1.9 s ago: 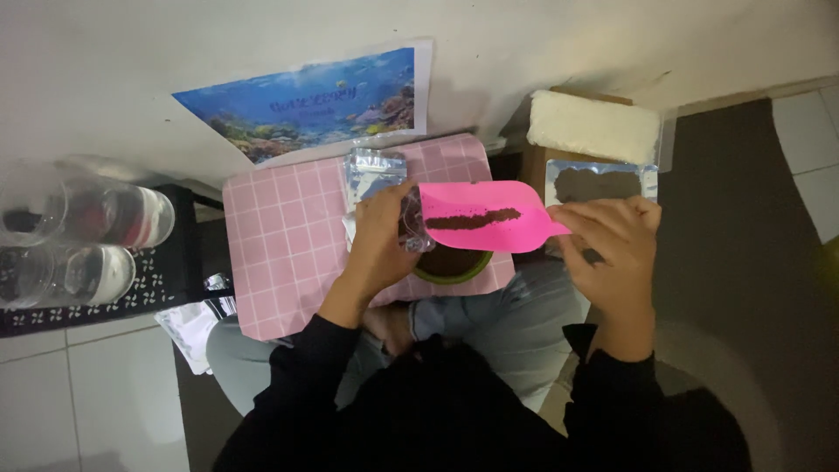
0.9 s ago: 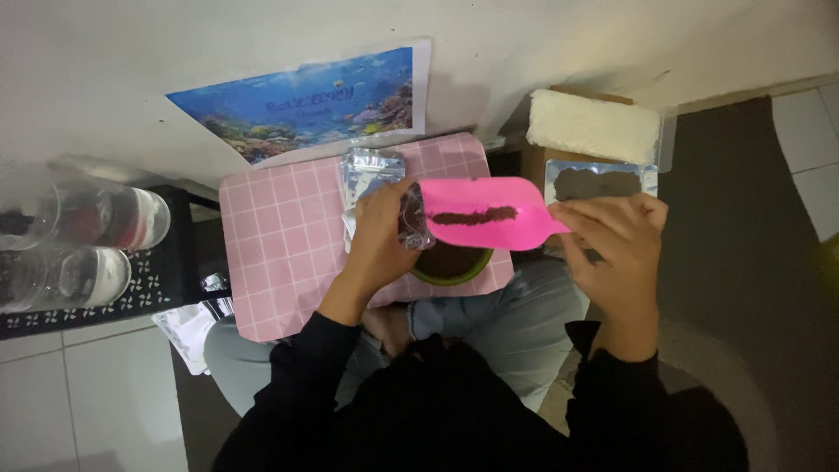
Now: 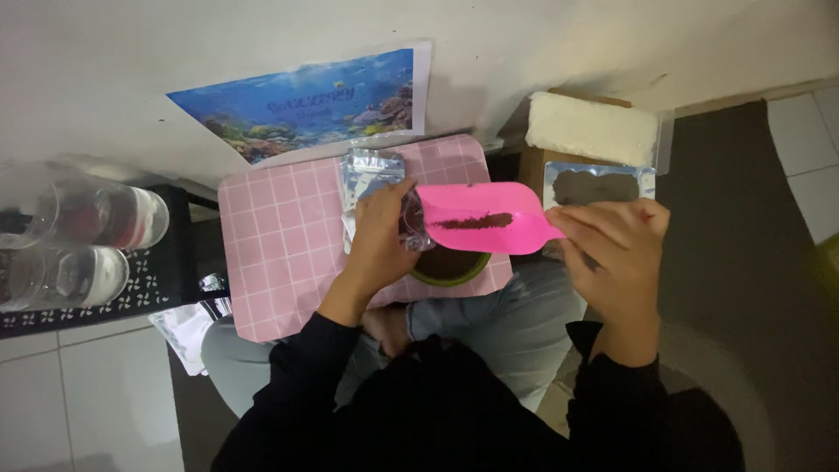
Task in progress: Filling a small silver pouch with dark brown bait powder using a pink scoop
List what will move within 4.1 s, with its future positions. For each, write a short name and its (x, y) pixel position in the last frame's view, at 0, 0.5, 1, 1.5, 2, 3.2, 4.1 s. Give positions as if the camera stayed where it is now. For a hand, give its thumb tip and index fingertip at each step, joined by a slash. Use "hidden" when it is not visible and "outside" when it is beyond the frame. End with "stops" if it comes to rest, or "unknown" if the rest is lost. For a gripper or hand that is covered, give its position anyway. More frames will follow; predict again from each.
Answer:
pink plastic scoop: (488, 219) (487, 221) (486, 220) (484, 222) (485, 219) (492, 225) (502, 233)
right hand: (562, 226)/(547, 220) (558, 228)/(546, 224) (558, 231)/(545, 223) (556, 229)/(542, 223) (557, 231)/(545, 224) (534, 234)/(523, 219) (545, 255)/(551, 235)

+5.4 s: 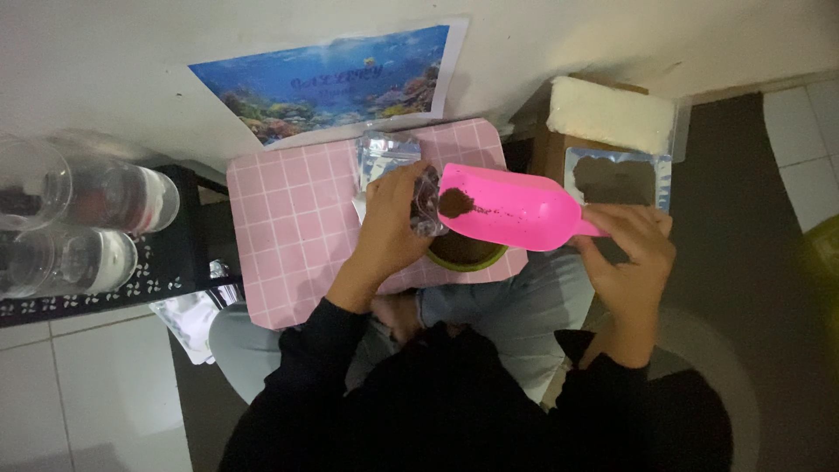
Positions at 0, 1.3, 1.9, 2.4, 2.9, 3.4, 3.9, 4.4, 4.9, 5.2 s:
left hand: (442, 223)/(428, 163) (439, 222)/(428, 161) (441, 224)/(428, 161) (439, 218)/(428, 164) (441, 229)/(429, 163) (423, 228)/(406, 172) (430, 225)/(412, 171) (432, 223)/(412, 171) (429, 222)/(414, 174) (433, 229)/(420, 189)
right hand: (571, 229)/(578, 214) (580, 229)/(582, 208) (582, 227)/(579, 209) (581, 226)/(579, 207) (580, 228)/(576, 208) (572, 234)/(565, 213) (547, 225)/(534, 206) (558, 232)/(563, 217) (565, 231)/(580, 214) (571, 224)/(583, 209)

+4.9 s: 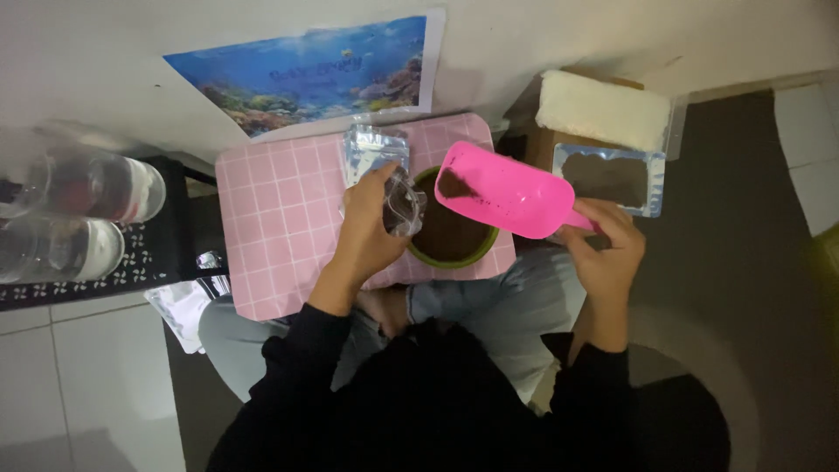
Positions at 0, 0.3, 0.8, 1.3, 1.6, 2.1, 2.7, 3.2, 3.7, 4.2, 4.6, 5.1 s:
pink plastic scoop: (510, 193) (509, 189) (490, 202) (490, 202) (489, 205) (488, 206) (516, 199) (495, 208) (480, 208) (500, 214) (506, 194) (502, 188)
left hand: (417, 215)/(402, 167) (420, 221)/(406, 182) (432, 215)/(418, 163) (427, 223)/(415, 160) (422, 225)/(415, 162) (424, 223)/(415, 164) (419, 213)/(410, 167) (413, 232)/(400, 173) (415, 229)/(397, 168) (411, 230)/(397, 166) (414, 228)/(399, 169) (417, 225)/(406, 175)
right hand: (556, 224)/(570, 207) (561, 217)/(572, 201) (556, 212)/(553, 200) (565, 212)/(555, 204) (565, 216)/(553, 209) (564, 214)/(550, 205) (578, 222)/(568, 192) (544, 222)/(532, 198) (522, 218)/(510, 201) (544, 233)/(547, 216) (549, 226)/(564, 205) (558, 212)/(568, 192)

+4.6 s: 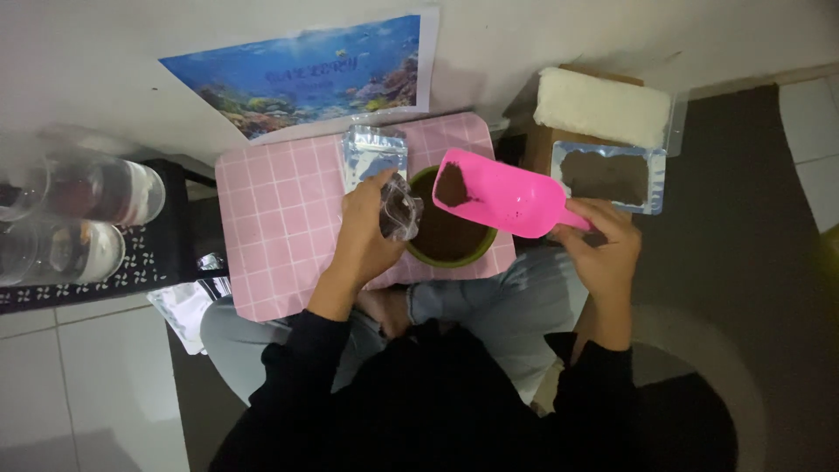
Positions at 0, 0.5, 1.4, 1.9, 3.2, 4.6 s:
left hand: (413, 229)/(397, 169) (415, 225)/(404, 175) (430, 219)/(417, 163) (437, 220)/(421, 157) stops
right hand: (548, 226)/(563, 206) (557, 212)/(567, 193) (562, 215)/(563, 201) (564, 214)/(562, 203) (570, 212)/(565, 202) (574, 214)/(567, 205)

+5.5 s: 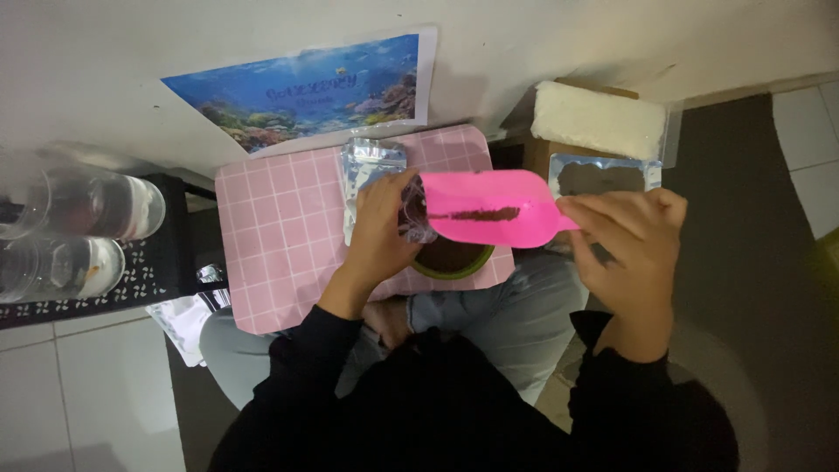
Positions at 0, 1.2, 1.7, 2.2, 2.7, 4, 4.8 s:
pink plastic scoop: (496, 208) (494, 210) (492, 217) (510, 205) (515, 215) (502, 217) (511, 197)
left hand: (437, 227)/(422, 168) (434, 230)/(420, 175) (432, 233)/(419, 174) (430, 224)/(417, 172) (424, 232)/(408, 184) (427, 228)/(407, 178) (430, 229)/(410, 173)
right hand: (575, 219)/(558, 208) (573, 228)/(557, 209) (564, 232)/(551, 213) (570, 229)/(575, 201) (564, 232)/(556, 210) (550, 237)/(551, 216) (561, 221)/(576, 202)

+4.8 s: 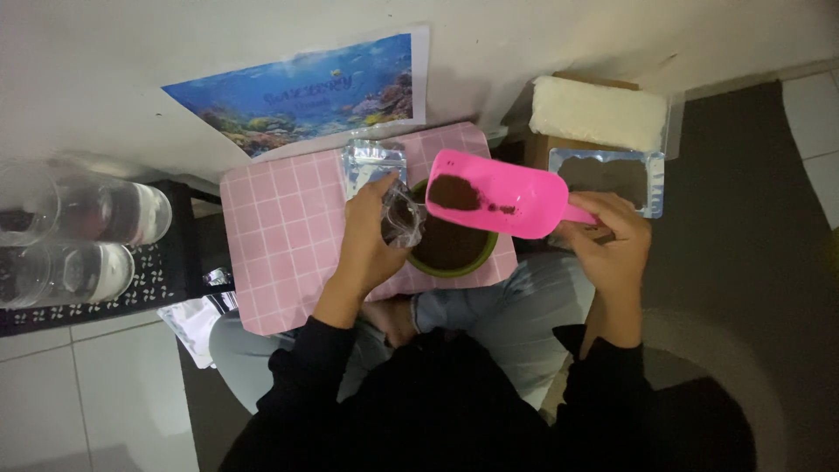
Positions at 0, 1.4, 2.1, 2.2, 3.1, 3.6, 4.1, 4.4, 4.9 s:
pink plastic scoop: (502, 195) (483, 205) (483, 209) (485, 207) (489, 206) (485, 210) (485, 208) (487, 207) (484, 213)
left hand: (421, 228)/(400, 173) (438, 228)/(420, 169) (426, 226)/(415, 167) (428, 227)/(412, 169) (433, 227)/(417, 171) (430, 223)/(419, 175) (435, 220)/(416, 168) (429, 226)/(412, 169) (427, 235)/(412, 172)
right hand: (553, 219)/(567, 200) (549, 210)/(545, 197) (554, 213)/(545, 202) (555, 214)/(550, 201) (559, 217)/(548, 204) (560, 215)/(547, 208) stops

